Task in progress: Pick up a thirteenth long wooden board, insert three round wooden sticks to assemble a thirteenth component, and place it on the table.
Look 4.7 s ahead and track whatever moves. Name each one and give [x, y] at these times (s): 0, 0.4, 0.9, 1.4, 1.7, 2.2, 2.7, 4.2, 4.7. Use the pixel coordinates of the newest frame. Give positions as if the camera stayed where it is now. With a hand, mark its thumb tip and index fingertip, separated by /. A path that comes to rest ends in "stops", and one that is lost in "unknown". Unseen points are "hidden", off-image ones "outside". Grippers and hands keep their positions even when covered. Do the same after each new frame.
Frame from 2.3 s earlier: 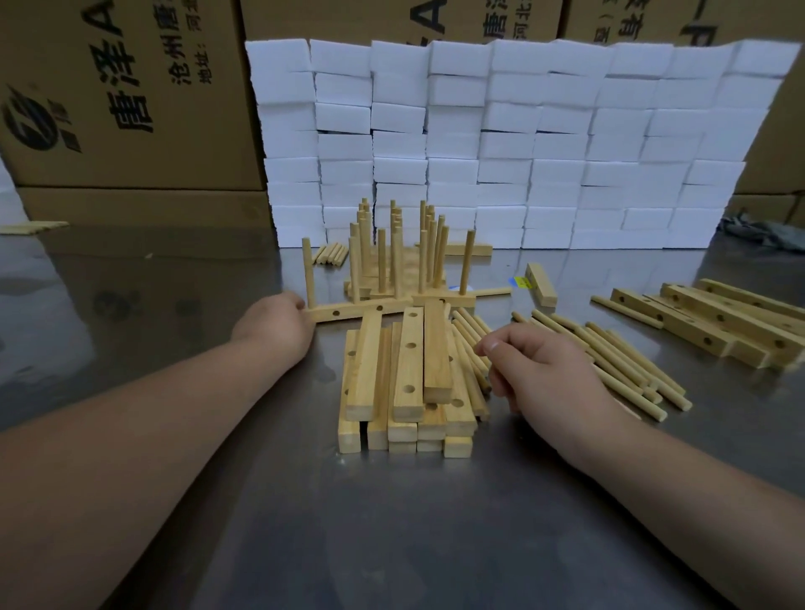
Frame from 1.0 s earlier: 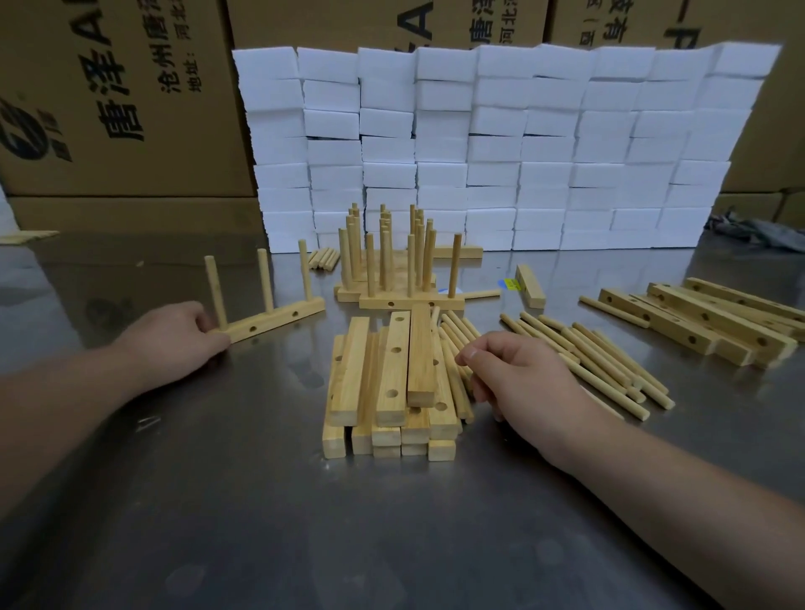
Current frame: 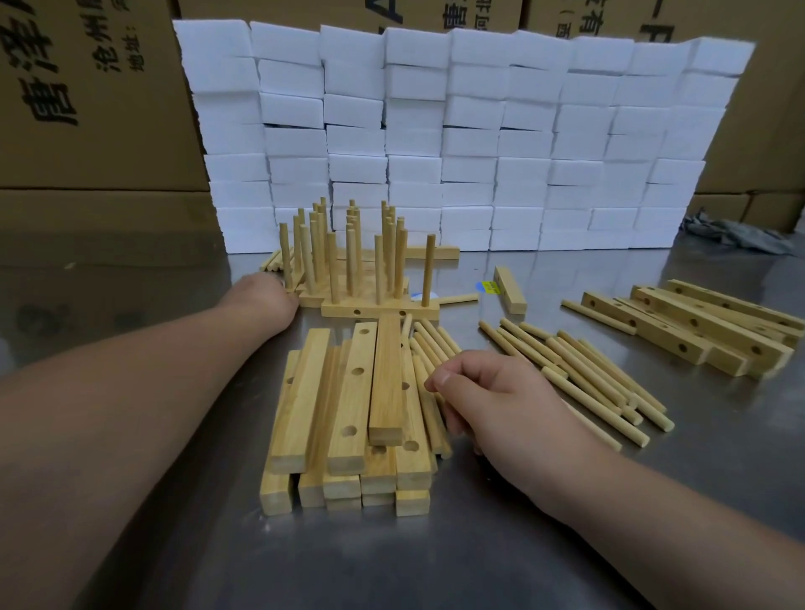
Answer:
long wooden board with holes: [299, 397] [299, 397] [299, 397] [299, 397] [299, 397] [301, 402] [278, 386] [314, 347] [327, 347]
round wooden stick: hidden hidden hidden hidden hidden hidden [554, 332] [447, 326] [445, 331]
left hand: [287, 289]/[279, 301] [297, 291]/[290, 303] [267, 284]/[277, 288] [318, 329]/[324, 316] [331, 335]/[334, 323] [347, 343]/[348, 348] [312, 323]/[326, 329] [342, 299]/[381, 283] [386, 321]/[401, 248]
right hand: [432, 366]/[420, 396] [429, 368]/[417, 396] [429, 367]/[420, 397] [470, 338]/[456, 359] [574, 334]/[576, 328] [570, 359]/[581, 369] [550, 333]/[549, 351] [466, 345]/[429, 304] [466, 345]/[426, 308]

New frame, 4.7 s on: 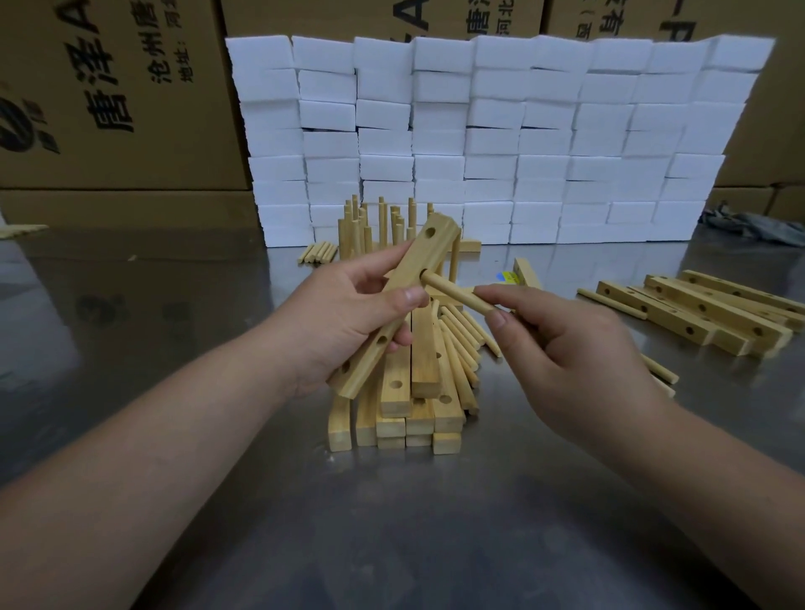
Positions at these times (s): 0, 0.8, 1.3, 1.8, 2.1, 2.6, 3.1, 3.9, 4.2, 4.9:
long wooden board with holes: [395, 304] [395, 310] [396, 299] [374, 273] [386, 306] [389, 314] [388, 315] [393, 322] [396, 324] [437, 276]
round wooden stick: [475, 303] [484, 305] [490, 295] [493, 289] [501, 279] [499, 292] [503, 291] [506, 294] [508, 297] [537, 264]
left hand: [428, 294]/[438, 237] [414, 279]/[438, 238] [406, 272]/[444, 235] [392, 261]/[410, 212] [410, 308]/[434, 242] [420, 303]/[448, 249] [418, 299]/[446, 255] [421, 303]/[447, 257] [427, 307]/[454, 261] [427, 290]/[434, 252]
right hand: [493, 312]/[459, 286] [486, 313]/[467, 300] [493, 300]/[467, 283] [511, 292]/[489, 323] [513, 285]/[496, 293] [506, 297]/[475, 292] [515, 291]/[492, 308] [497, 299]/[496, 288] [494, 301]/[501, 309] [547, 250]/[509, 266]

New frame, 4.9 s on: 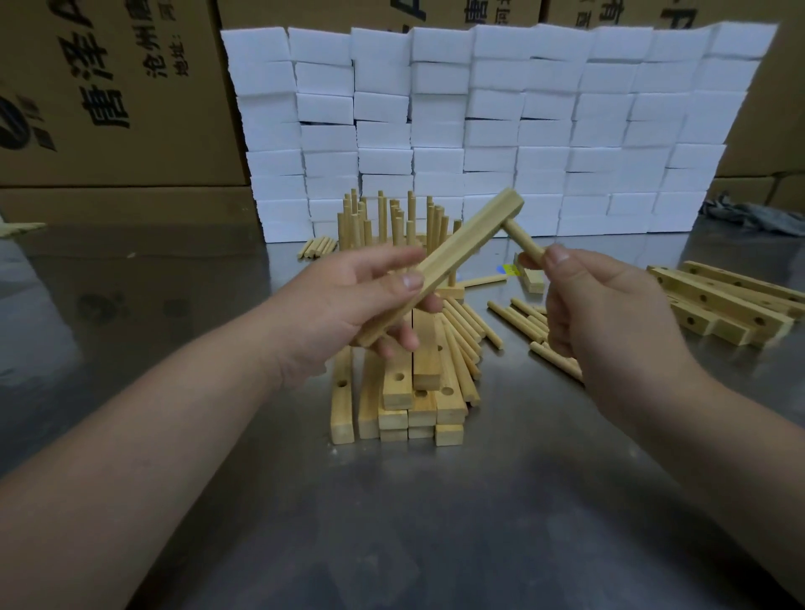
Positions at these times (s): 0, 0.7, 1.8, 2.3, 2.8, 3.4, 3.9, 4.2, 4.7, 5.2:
long wooden board with holes: [438, 268] [418, 261] [432, 280] [428, 279] [438, 285] [442, 281] [422, 271] [384, 264] [391, 265] [420, 276]
round wooden stick: [538, 255] [542, 238] [548, 271] [525, 279] [530, 288] [533, 283] [519, 231] [446, 191] [464, 203] [513, 247]
left hand: [428, 282]/[434, 244] [396, 262]/[429, 289] [408, 277]/[442, 253] [406, 273]/[435, 254] [426, 281]/[447, 263] [425, 284]/[443, 263] [399, 268]/[426, 295] [364, 259]/[389, 275] [367, 263]/[392, 276] [391, 281]/[426, 269]
right hand: [548, 241]/[510, 258] [545, 262]/[537, 218] [546, 268]/[520, 239] [528, 285]/[511, 266] [509, 274]/[512, 282] [528, 268]/[506, 281] [574, 236]/[511, 272] [563, 307]/[564, 327] [549, 341]/[562, 352] [481, 314]/[476, 334]

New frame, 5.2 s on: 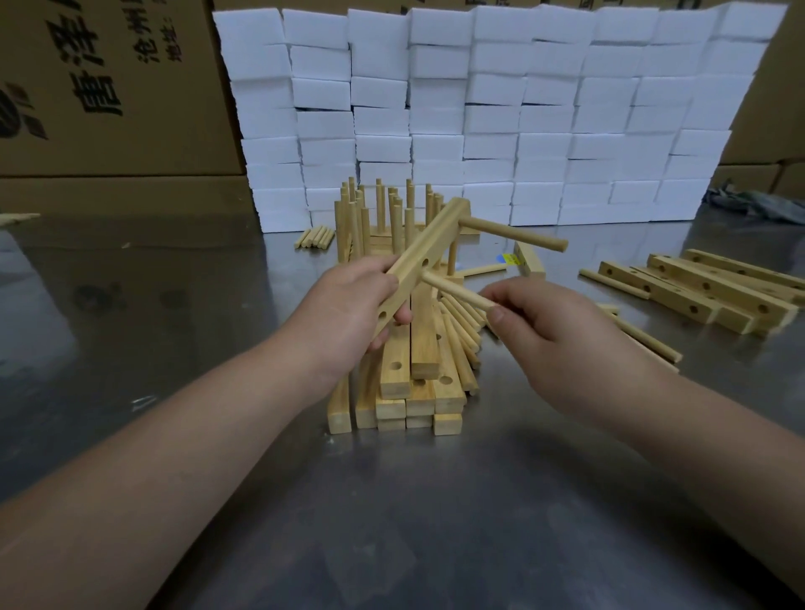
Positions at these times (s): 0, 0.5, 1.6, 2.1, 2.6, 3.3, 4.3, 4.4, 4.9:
long wooden board with holes: [418, 263] [424, 259] [444, 245] [423, 238] [449, 243] [454, 249] [461, 244] [449, 242] [427, 238]
round wooden stick: [513, 233] [522, 230] [552, 223] [517, 194] [550, 232] [562, 239] [574, 234] [560, 224] [522, 182]
round wooden stick: [475, 299] [483, 286] [509, 280] [506, 276] [491, 291] [503, 293] [506, 288] [508, 290] [504, 276]
left hand: [388, 268]/[424, 256] [403, 267]/[438, 252] [418, 260]/[456, 243] [389, 248]/[423, 241] [421, 261]/[459, 242] [425, 268]/[464, 243] [431, 264]/[467, 228] [421, 254]/[460, 246] [397, 251]/[434, 255]
right hand: [480, 302]/[475, 322] [489, 296]/[477, 302] [495, 274]/[504, 271] [514, 261]/[496, 258] [486, 299]/[458, 255] [490, 290]/[477, 274] [504, 263]/[479, 296] [514, 244]/[479, 272] [498, 275]/[482, 253]

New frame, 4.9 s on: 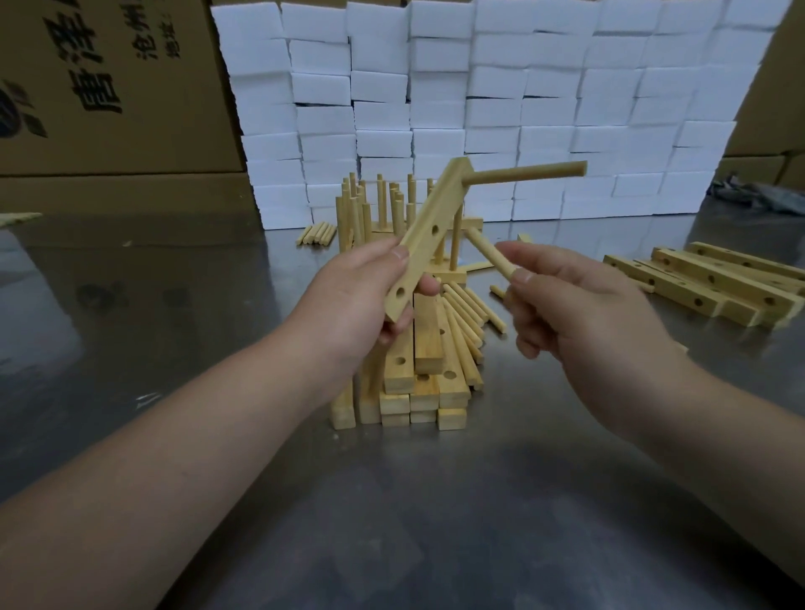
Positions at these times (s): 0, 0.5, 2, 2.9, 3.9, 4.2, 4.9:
long wooden board with holes: [430, 231] [436, 231] [366, 220] [388, 223] [427, 243] [430, 242] [442, 243]
round wooden stick: [526, 174] [533, 182] [408, 141] [459, 182] [520, 223] [522, 225] [541, 228]
round wooden stick: [508, 269] [466, 312] [418, 225] [438, 284] [458, 329] [458, 332] [469, 344]
round wooden stick: hidden hidden hidden [519, 302] [492, 272] [492, 271] [503, 276]
left hand: [400, 246]/[437, 249] [414, 246]/[451, 261] [352, 227]/[384, 240] [370, 237]/[399, 237] [402, 255]/[429, 227] [405, 254]/[436, 225] [420, 258]/[459, 243]
right hand: [502, 268]/[486, 246] [458, 312]/[442, 299] [544, 311]/[557, 328] [504, 280]/[477, 283] [505, 270]/[489, 273] [506, 271]/[488, 270] [500, 276]/[487, 283]

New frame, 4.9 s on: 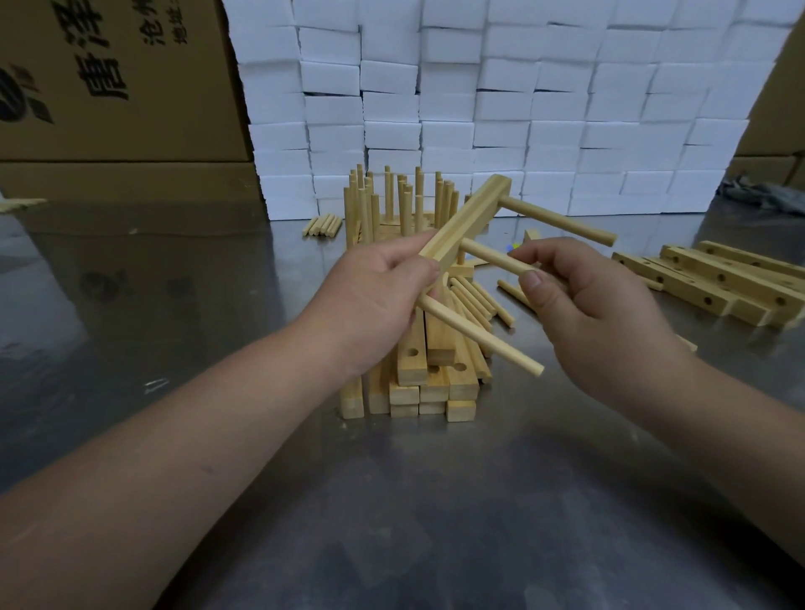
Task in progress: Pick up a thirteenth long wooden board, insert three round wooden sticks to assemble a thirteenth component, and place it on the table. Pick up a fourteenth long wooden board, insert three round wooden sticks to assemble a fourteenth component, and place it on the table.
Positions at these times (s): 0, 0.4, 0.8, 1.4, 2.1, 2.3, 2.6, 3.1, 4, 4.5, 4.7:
long wooden board with holes: [455, 234] [459, 233] [414, 220] [453, 268] [468, 261] [425, 218] [317, 229] [294, 273] [338, 245] stops
round wooden stick: [557, 220] [561, 219] [504, 177] [552, 180] [548, 187] [480, 128] [344, 159] [301, 222] [342, 204] hidden hidden
round wooden stick: [481, 336] [487, 342] [447, 274] [367, 194] [392, 194] [337, 172] [243, 203] [251, 252] [330, 222] [336, 217] [336, 217]
round wooden stick: [517, 268] [521, 268] [475, 217] [461, 187] [467, 191] [407, 151] [299, 180] [279, 235] [336, 213] hidden hidden
left hand: [433, 249]/[474, 234] [440, 251]/[478, 212] [380, 235]/[404, 248] [389, 243]/[427, 282] [392, 256]/[390, 229] [354, 233]/[345, 213] [272, 247]/[261, 246] [278, 284]/[262, 291] [338, 253]/[322, 270] [301, 254]/[307, 265] [325, 275]/[328, 288]
right hand: [513, 268]/[501, 274] [525, 262]/[502, 271] [556, 218]/[502, 244] [512, 263]/[502, 244] [535, 255]/[523, 241] [537, 256]/[531, 238] [528, 264]/[513, 256] [513, 275]/[496, 271] [504, 286]/[486, 289] [557, 287]/[536, 278] [575, 314]/[562, 307]

